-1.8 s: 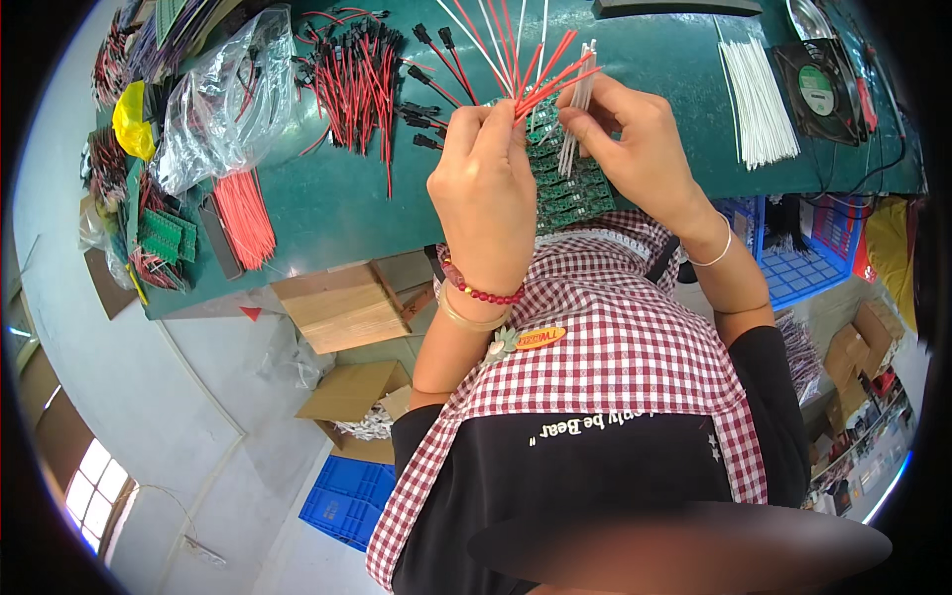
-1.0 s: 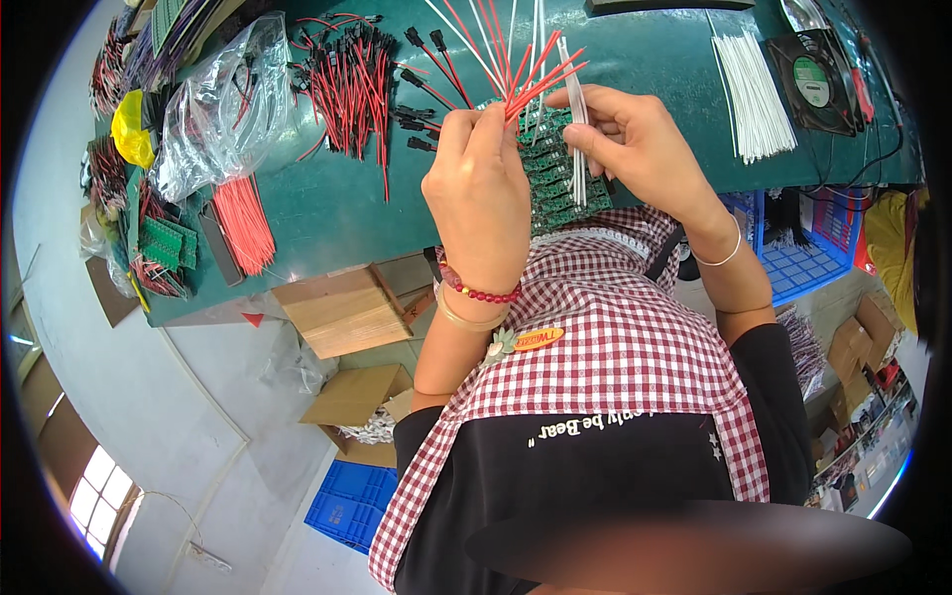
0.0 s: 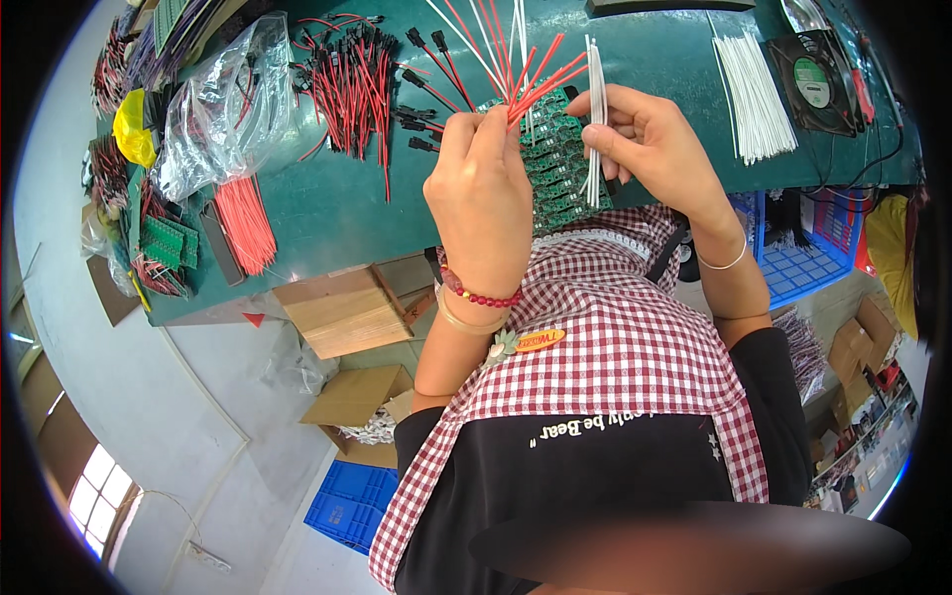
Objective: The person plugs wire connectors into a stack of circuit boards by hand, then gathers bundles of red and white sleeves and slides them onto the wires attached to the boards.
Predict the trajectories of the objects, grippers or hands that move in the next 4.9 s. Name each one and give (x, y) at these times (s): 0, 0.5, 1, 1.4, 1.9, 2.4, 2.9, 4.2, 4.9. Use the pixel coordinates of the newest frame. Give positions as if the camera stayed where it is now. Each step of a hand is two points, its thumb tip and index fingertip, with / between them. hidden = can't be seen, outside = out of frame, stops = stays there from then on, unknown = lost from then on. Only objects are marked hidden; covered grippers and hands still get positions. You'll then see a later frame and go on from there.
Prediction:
bundle of red wires: (521, 106) (516, 103) (512, 100) (491, 86) (356, 185) (423, 178) (500, 154) (520, 126) (513, 149)
bundle of white wires: (598, 119) (599, 119) (600, 120) (628, 120) (685, 95) (632, 122) (592, 115) (578, 120) (554, 127)
right hand: (587, 134)/(572, 116) (587, 131)/(575, 119) (590, 134)/(578, 121) (615, 132)/(605, 132) (670, 100)/(662, 87) (613, 131)/(604, 117) (577, 124)/(571, 119) (570, 127)/(562, 120) (552, 140)/(541, 119)

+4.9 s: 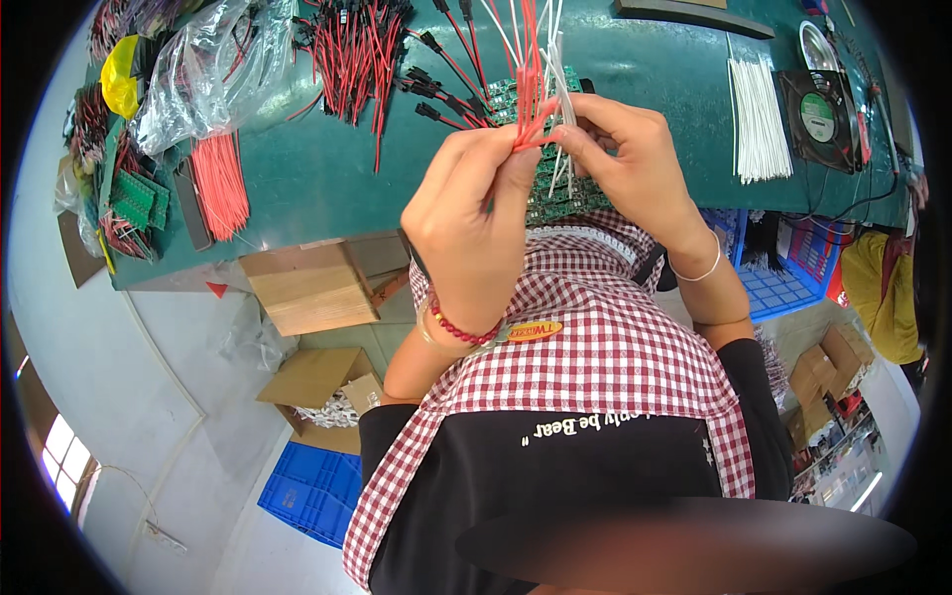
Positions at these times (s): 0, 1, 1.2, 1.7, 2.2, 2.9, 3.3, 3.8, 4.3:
bundle of red wires: (525, 134) (543, 130) (541, 129) (543, 131) (537, 143) (547, 142) stops
bundle of white wires: (565, 119) (601, 118) (589, 126) (594, 126) (629, 136) (601, 135) (591, 135) (633, 147) (641, 157)
left hand: (526, 147)/(517, 129) (532, 147)/(526, 130) (532, 145)/(525, 128) (532, 148)/(529, 128) (535, 155)/(525, 136) (538, 155)/(535, 139) stops
right hand: (561, 132)/(553, 109) (582, 133)/(596, 129) (573, 140)/(587, 133) (582, 153)/(579, 130) (606, 153)/(603, 148) (581, 155)/(581, 139) (581, 153)/(575, 127) (614, 164)/(606, 152) (625, 170)/(614, 157)

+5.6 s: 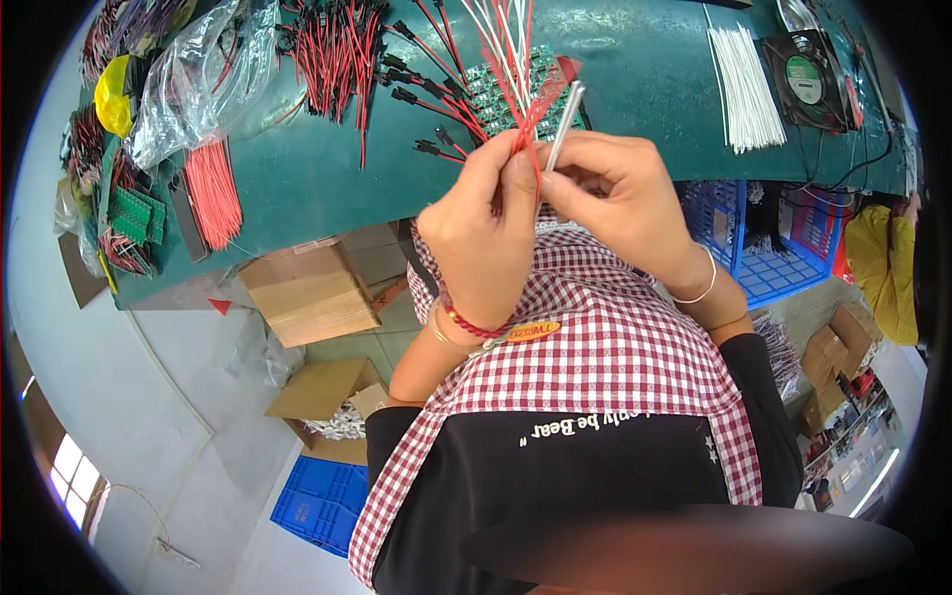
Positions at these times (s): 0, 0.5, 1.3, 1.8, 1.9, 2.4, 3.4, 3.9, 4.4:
bundle of red wires: (525, 137) (541, 126) (488, 152) (497, 143) (494, 144) (496, 139) (498, 139) (506, 137) (525, 147)
bundle of white wires: (559, 141) (575, 177) (618, 169) (609, 128) (612, 129) (610, 129) (607, 128) (602, 129) (598, 132)
left hand: (518, 151)/(512, 134) (519, 157)/(512, 138) (505, 169)/(500, 152) (499, 154)/(489, 145) (498, 157)/(490, 148) (497, 150)/(491, 141) (497, 150)/(488, 141) (506, 153)/(494, 142) (520, 158)/(505, 149)
right hand: (545, 178)/(541, 171) (551, 213)/(566, 208) (595, 184)/(593, 176) (590, 139)/(584, 131) (593, 141)/(588, 132) (593, 141)/(589, 135) (591, 137)/(586, 132) (585, 138)/(582, 130) (583, 141)/(582, 133)

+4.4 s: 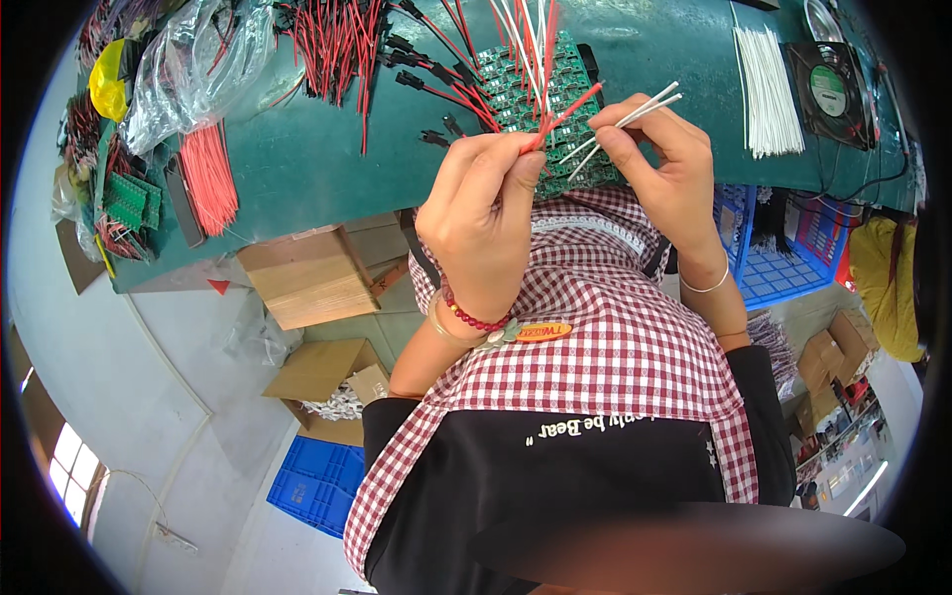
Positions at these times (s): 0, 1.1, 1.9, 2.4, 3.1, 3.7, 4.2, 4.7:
bundle of red wires: (541, 137) (553, 141) (561, 140) (539, 124) (531, 160) (526, 171) (548, 161) (559, 161)
bundle of white wires: (619, 125) (590, 151) (628, 152) (641, 141) (629, 139) (612, 133) (575, 110) (575, 110)
left hand: (535, 148)/(519, 138) (540, 148)/(533, 133) (548, 149)/(540, 136) (527, 145)/(526, 121) (530, 188)/(520, 176) (538, 180)/(520, 171) (542, 172)/(532, 168) (550, 170)/(540, 165)
right hand: (602, 133)/(601, 124) (586, 151)/(570, 118) (614, 165)/(608, 151) (617, 153)/(614, 150) (609, 152)/(612, 149) (591, 158)/(593, 148) (602, 158)/(601, 144) (617, 156)/(615, 147)

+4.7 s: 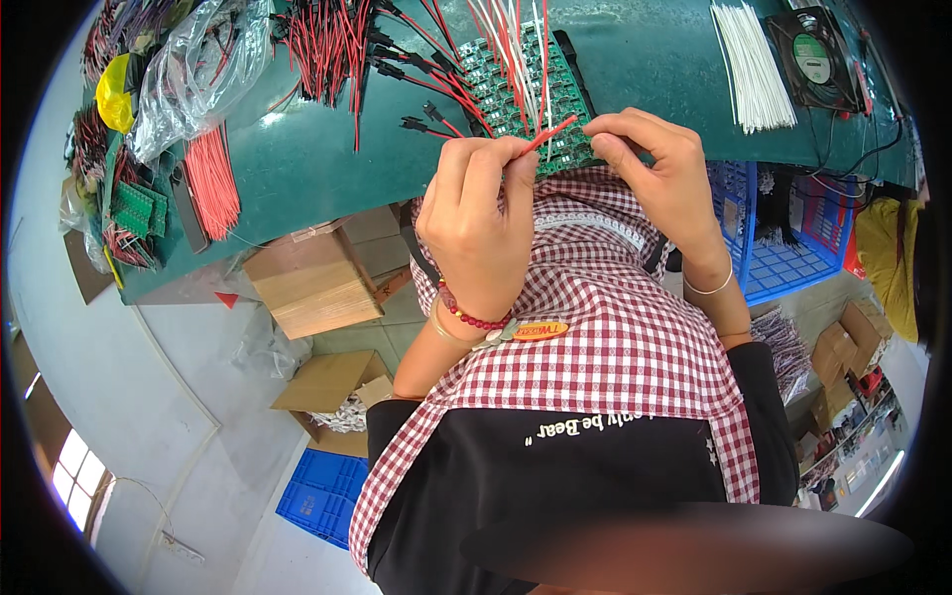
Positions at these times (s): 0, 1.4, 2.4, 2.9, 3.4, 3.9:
bundle of red wires: (534, 144) (288, 158) (264, 170) (252, 176) stops
bunch of red-black connector wires: hidden hidden (308, 47) (301, 52) (263, 49) (254, 81)
left hand: (527, 155)/(516, 150) (259, 113)/(252, 105) (328, 37)/(324, 56) (318, 42)/(302, 47) (238, 23)/(265, 30) (169, 6)/(219, 20)
right hand: (596, 139)/(595, 131) (697, 93)/(708, 72) (750, 67)/(758, 68) (741, 53)/(745, 54) (747, 52)/(744, 54) (409, 73)/(409, 62)

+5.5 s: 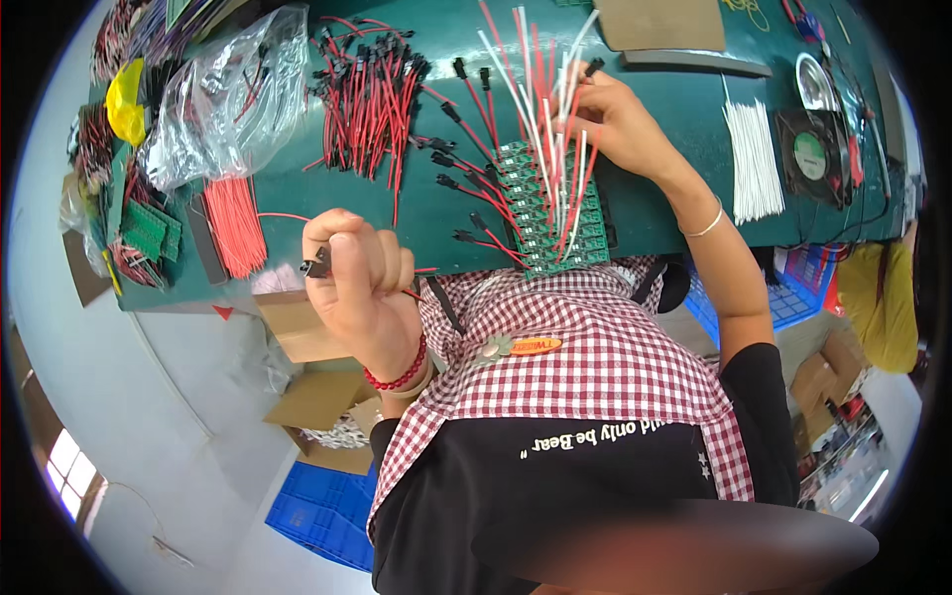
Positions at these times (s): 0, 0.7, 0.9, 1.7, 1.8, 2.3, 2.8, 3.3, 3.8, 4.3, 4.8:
bunch of red-black connector wires: (359, 271) (364, 260) (369, 261) (463, 223) (483, 221) (412, 234) (553, 256) (386, 249) (379, 245) (379, 245) (386, 247)
red-black wire with black plug: (577, 92) (575, 106) (570, 108) (553, 96) stops
red-black wire with black plug: hidden hidden hidden (512, 249) (527, 232) (596, 180) (649, 187) (594, 104) (601, 109) (606, 114) (586, 114)
left hand: (343, 239)/(357, 217) (357, 230)/(372, 217) (362, 226)/(375, 216) (419, 172)/(466, 171) (441, 173)/(490, 172) (422, 202)/(441, 193) (590, 252)/(574, 237) (384, 227)/(385, 195) (379, 223)/(382, 197) (380, 222)/(380, 198) (387, 225)/(391, 199)
right hand: (555, 130)/(550, 115) (570, 138)/(559, 115) (573, 139)/(559, 113) (586, 216)/(586, 192) (553, 251)/(560, 229) (608, 232)/(613, 226) (606, 239)/(608, 231) (573, 138)/(571, 125) (576, 138)/(573, 122) (576, 136)/(568, 115) (567, 140)/(568, 119)

